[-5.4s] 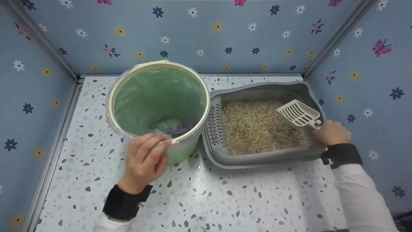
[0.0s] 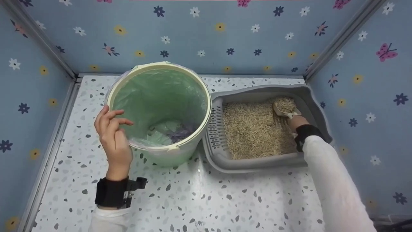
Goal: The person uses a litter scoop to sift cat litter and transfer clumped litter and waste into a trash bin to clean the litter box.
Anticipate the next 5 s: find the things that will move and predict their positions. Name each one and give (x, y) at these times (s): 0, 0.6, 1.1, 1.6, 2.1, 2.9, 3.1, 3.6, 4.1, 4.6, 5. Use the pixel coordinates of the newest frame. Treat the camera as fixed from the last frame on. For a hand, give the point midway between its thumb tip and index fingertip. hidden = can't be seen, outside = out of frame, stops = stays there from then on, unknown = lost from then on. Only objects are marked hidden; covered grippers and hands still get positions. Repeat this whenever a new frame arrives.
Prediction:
white slotted litter scoop: hidden hidden (284, 105) (284, 107) (286, 107) (294, 104) (296, 104) (298, 103) (286, 105) (283, 106) (280, 109)
clumped cat litter: hidden hidden hidden hidden hidden hidden hidden (299, 106) (293, 106) (278, 114) hidden

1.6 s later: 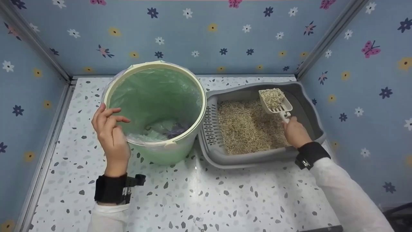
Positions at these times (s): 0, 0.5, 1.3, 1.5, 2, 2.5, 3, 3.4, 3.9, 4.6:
white slotted litter scoop: (276, 102) (278, 103) (286, 100) (288, 100) (289, 99) (278, 101) (275, 102) (272, 105) (272, 105) (267, 98)
clumped cat litter: hidden hidden hidden hidden (291, 101) (285, 102) (271, 109) hidden hidden (269, 91)

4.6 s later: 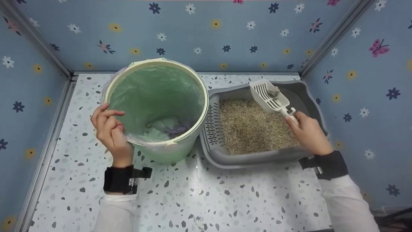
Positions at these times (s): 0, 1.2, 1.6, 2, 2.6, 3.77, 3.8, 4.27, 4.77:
white slotted litter scoop: (270, 97) (188, 80) (177, 88) (212, 71) (272, 78) (292, 136) (291, 136) (287, 125) (285, 120)
clumped cat litter: (273, 91) (186, 79) hidden hidden hidden hidden hidden hidden hidden
left hand: (113, 127) (113, 126) (112, 124) (111, 104) (105, 108) stops
right hand: (283, 118) (219, 83) (207, 84) (247, 75) (296, 94) (304, 137) (304, 137) (295, 126) (295, 124)

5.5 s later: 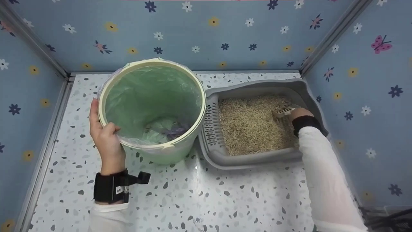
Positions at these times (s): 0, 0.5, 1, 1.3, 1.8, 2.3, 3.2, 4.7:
white slotted litter scoop: hidden hidden (284, 99) (286, 98) (287, 100) (281, 103) (298, 96) (278, 101)
bunch of small litter clumps: hidden hidden hidden hidden hidden hidden (298, 100) (271, 107)

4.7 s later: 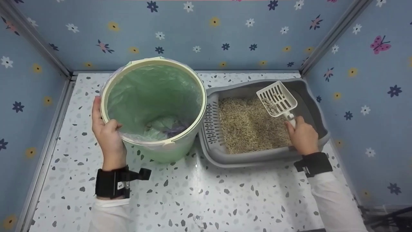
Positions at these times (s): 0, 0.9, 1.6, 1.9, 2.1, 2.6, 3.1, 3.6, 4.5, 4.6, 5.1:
white slotted litter scoop: (277, 100) (274, 103) (276, 101) (273, 101) (269, 96) (248, 78) (200, 76) (178, 84) (221, 78) (229, 76) (247, 106)
bunch of small litter clumps: (271, 106) hidden (283, 99) (279, 99) (275, 93) (254, 72) (207, 66) hidden hidden hidden hidden
right hand: (286, 120) (282, 122) (289, 122) (287, 120) (285, 116) (271, 97) (233, 82) (211, 78) (253, 90) (257, 92) (264, 117)

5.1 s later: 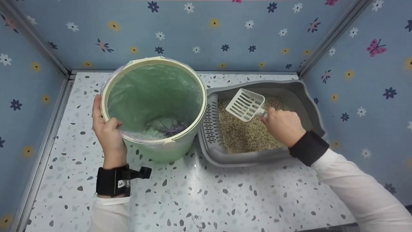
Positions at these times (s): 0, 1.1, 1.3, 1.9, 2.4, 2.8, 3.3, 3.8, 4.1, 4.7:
white slotted litter scoop: (247, 106) (228, 125) (227, 122) (225, 115) (228, 112) (231, 106) (245, 100) (252, 103) (256, 102) (259, 105)
right hand: (263, 118) (238, 131) (234, 130) (229, 123) (229, 122) (232, 120) (245, 116) (255, 117) (260, 119) (263, 126)

